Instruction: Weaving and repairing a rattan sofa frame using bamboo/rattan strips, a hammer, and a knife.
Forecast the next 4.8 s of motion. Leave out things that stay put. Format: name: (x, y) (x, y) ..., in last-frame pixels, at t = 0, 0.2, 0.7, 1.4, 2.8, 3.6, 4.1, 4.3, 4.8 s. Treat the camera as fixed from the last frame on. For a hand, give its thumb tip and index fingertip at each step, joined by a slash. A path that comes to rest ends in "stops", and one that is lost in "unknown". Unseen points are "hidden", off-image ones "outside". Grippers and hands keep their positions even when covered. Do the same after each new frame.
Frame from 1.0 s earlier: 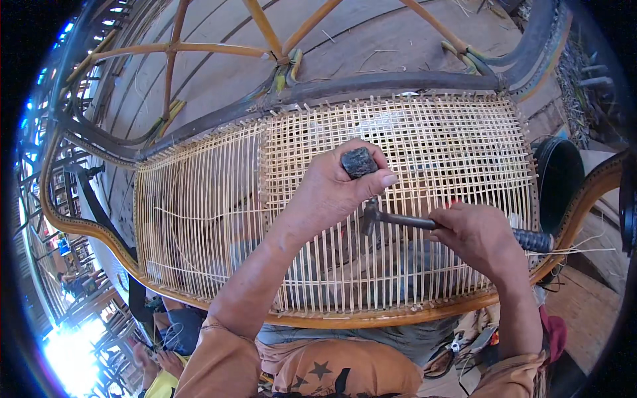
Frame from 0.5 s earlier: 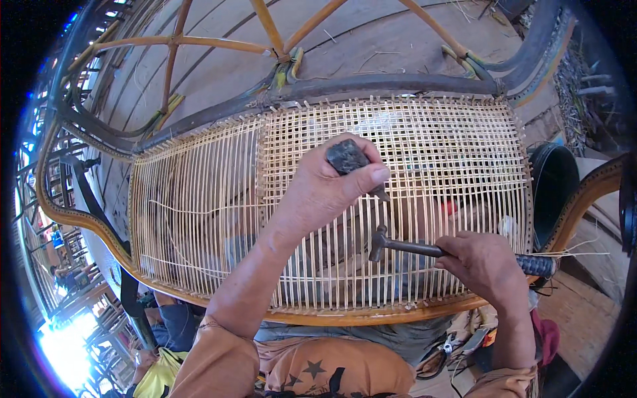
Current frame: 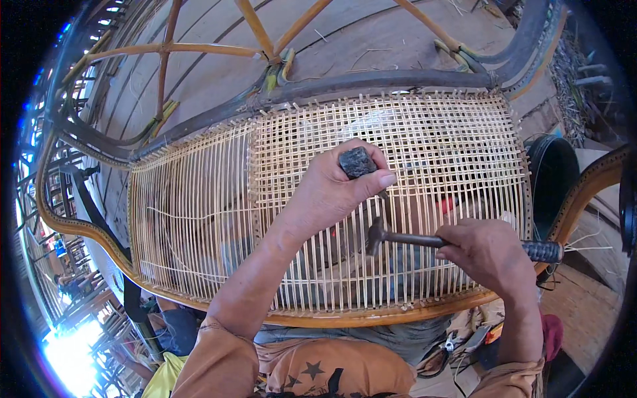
hammer with black wrapped grip: (453, 243) (451, 235) (456, 364) hidden hidden hidden hidden hidden hidden
knife with dark handle: (362, 169) (358, 167) (421, 316) (455, 256) (433, 179) (485, 201) (449, 224) (440, 210) (388, 226)
thin rattan weaving strip: (237, 211) (237, 211) (237, 211) (237, 211) (237, 211) (240, 211) (251, 210) stops
left hand: (392, 177)/(384, 168) (383, 173)/(377, 164) (411, 346)/(434, 335) (423, 316)/(446, 293) (411, 252)/(399, 218) (253, 214)/(245, 197) (253, 210)/(248, 210) (255, 209)/(250, 209) (258, 208)/(254, 207)
right hand: (445, 251)/(448, 239) (444, 249)/(449, 235) (455, 355)/(463, 344) (460, 274)/(443, 251) (445, 191)/(447, 182) (491, 204)/(503, 205) (456, 209)/(477, 214) (439, 216)/(460, 216) (394, 214)/(410, 216)

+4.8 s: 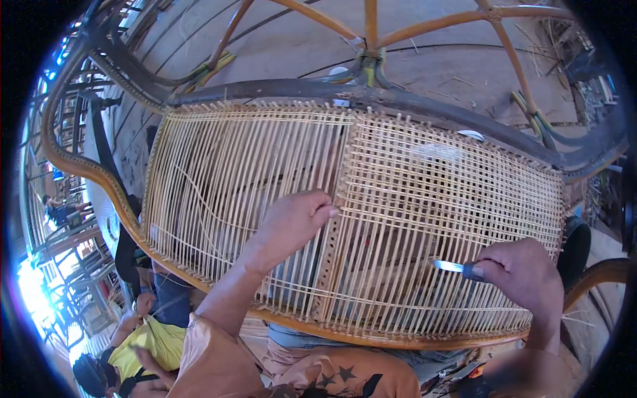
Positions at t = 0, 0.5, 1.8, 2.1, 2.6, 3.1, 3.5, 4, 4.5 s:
hammer with black wrapped grip: hidden hidden hidden hidden hidden hidden (412, 379) (426, 369) hidden
knife with dark handle: (468, 271) (523, 236) (522, 256) hidden hidden hidden hidden hidden hidden
rattan sofa frame with woven panel: (350, 159) (350, 159) (350, 159) (339, 163) (352, 135) (362, 154) (434, 24) outside outside
thin rattan weaving strip: (333, 211) (332, 208) (327, 209) (294, 220) hidden hidden hidden hidden hidden
left hand: (334, 212)/(324, 207) (330, 212)/(324, 207) (330, 211)/(321, 193) (290, 300)/(269, 280) (249, 274)/(266, 261) (237, 270)/(248, 251) (121, 119)/(140, 99) (105, 20)/(126, 9) unknown
right hand: (479, 262)/(487, 266) (528, 255)/(531, 240) (534, 260)/(535, 258) (516, 343)/(521, 325) (459, 362)/(468, 349) (440, 368)/(443, 362) (423, 369)/(424, 363) (442, 357)/(445, 348) (472, 314)/(494, 302)

